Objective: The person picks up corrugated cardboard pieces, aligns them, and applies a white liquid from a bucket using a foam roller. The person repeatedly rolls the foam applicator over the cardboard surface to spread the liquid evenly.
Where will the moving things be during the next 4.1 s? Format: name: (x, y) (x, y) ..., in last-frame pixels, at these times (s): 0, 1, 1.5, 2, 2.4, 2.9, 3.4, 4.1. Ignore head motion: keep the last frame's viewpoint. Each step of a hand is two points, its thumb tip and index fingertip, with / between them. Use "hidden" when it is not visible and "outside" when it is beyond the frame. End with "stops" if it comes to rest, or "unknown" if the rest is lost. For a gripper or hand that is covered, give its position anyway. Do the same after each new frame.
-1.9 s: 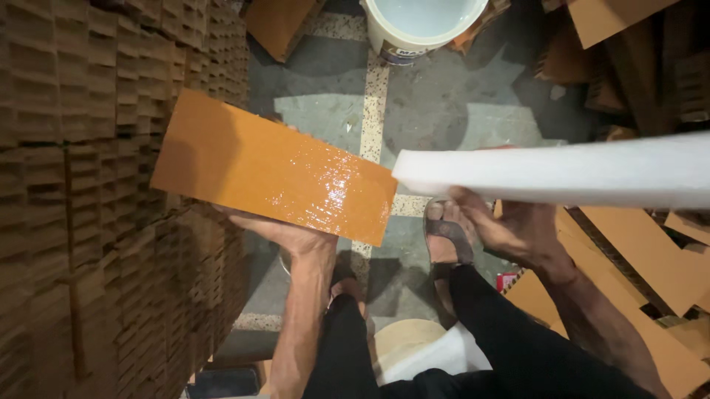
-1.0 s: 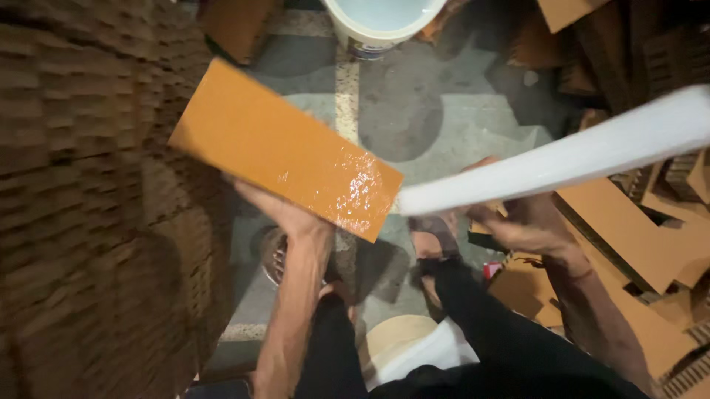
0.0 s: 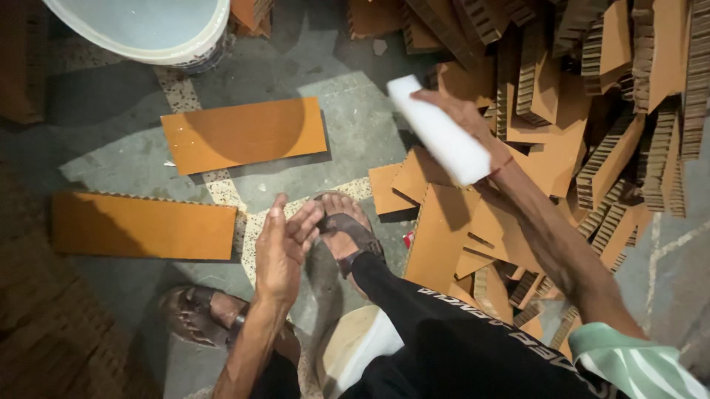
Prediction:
white foam strip applicator: (440, 131) outside (121, 2) (168, 17) (297, 56) (326, 96) (367, 234) (366, 124)
orange honeycomb cardboard piece: (442, 236) (257, 214) (236, 221) (245, 222) (258, 210) (270, 224) (271, 206) (272, 217)
left hand: (273, 213)/(285, 196) (229, 271)/(271, 215) (136, 290)/(217, 212) (147, 281)/(228, 214) (184, 259)/(248, 216) (206, 251)/(262, 235) (215, 246)/(265, 234) (216, 258)/(265, 238)
right hand: (426, 129)/(415, 101) (221, 1)/(218, 16) outside (187, 6)/(201, 11) (239, 161)/(239, 144) (221, 176)/(225, 153) (269, 280)/(250, 265) (269, 183)/(277, 169)

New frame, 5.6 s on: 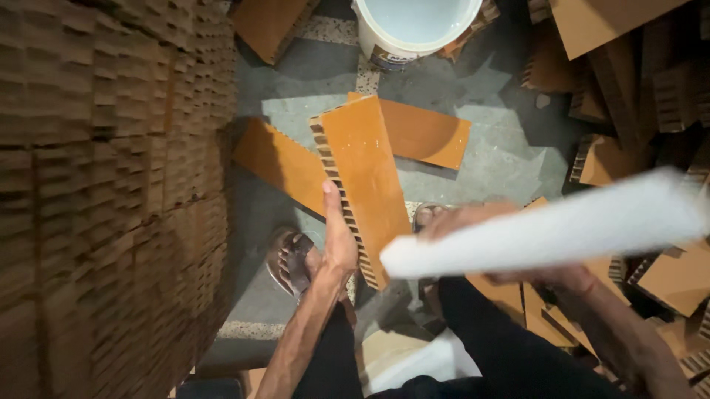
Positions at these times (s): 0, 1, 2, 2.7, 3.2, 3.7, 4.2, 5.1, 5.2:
white foam strip applicator: (544, 235) (509, 139) (509, 187) (550, 82) (536, 86) (569, 51) (525, 37) (572, 105) (546, 163)
orange honeycomb cardboard piece: (362, 191) (365, 189) (348, 181) (355, 188) (356, 194) (359, 190) (380, 190) (363, 188) (359, 189)
left hand: (324, 188)/(377, 187) (321, 181)/(369, 174) (303, 184)/(348, 173) (308, 186)/(339, 175) (308, 192)/(347, 181) (323, 199)/(343, 190) (352, 215)/(377, 207) (324, 199)/(355, 193) (317, 199)/(346, 188)
right hand: (454, 272)/(435, 257) (416, 191)/(404, 159) (405, 233)/(383, 202) (442, 114)/(427, 91) (442, 117)/(432, 94) (474, 110)/(479, 94) (465, 83)/(474, 70) (481, 139)/(485, 104) (447, 171)/(445, 130)

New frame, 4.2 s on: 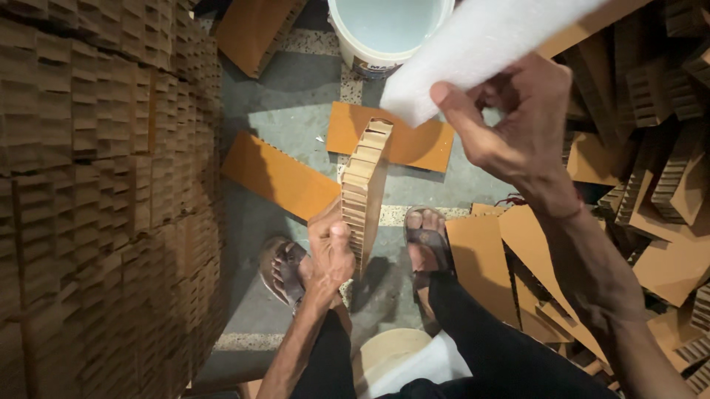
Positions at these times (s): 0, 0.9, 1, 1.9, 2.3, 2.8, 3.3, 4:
white foam strip applicator: (488, 42) (534, 106) (516, 164) (490, 173) (509, 185) (497, 235) (489, 227) (541, 170)
orange honeycomb cardboard piece: (365, 197) (352, 195) (348, 196) (298, 180) (281, 171) (263, 168) (272, 167) (253, 215)
left hand: (337, 224)/(364, 213) (313, 208)/(345, 200) (306, 208)/(336, 195) (255, 201)/(288, 171) (238, 205)/(275, 166) (239, 212)/(243, 171) (246, 207)/(257, 170) (211, 235)/(219, 207)
right hand: (436, 90)/(444, 76) (451, 144)/(452, 109) (422, 176)/(419, 137) (404, 208)/(388, 179) (428, 237)/(414, 208) (406, 268)/(406, 239) (404, 269)/(402, 246) (490, 189)/(498, 188)

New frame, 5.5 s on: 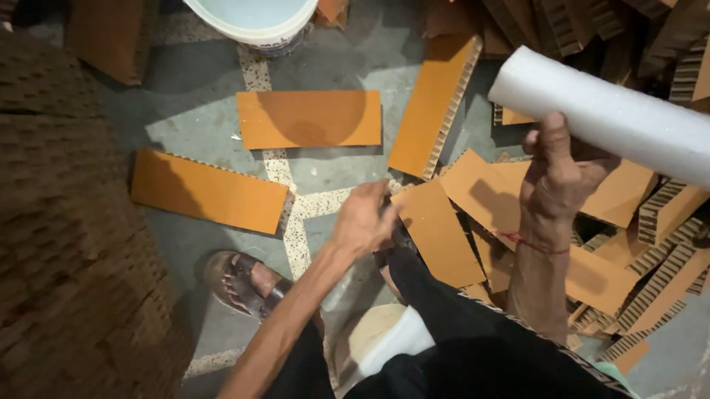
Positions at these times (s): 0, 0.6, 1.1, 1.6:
white foam strip applicator: (605, 113) (575, 110) outside hidden
orange honeycomb cardboard piece: (439, 233) (424, 209) (227, 259) (278, 253)
left hand: (397, 206)/(383, 183) (404, 219)/(397, 198) (108, 270)/(149, 220) (143, 258)/(229, 197)
right hand: (554, 116)/(582, 107) (521, 128)/(595, 114) outside outside

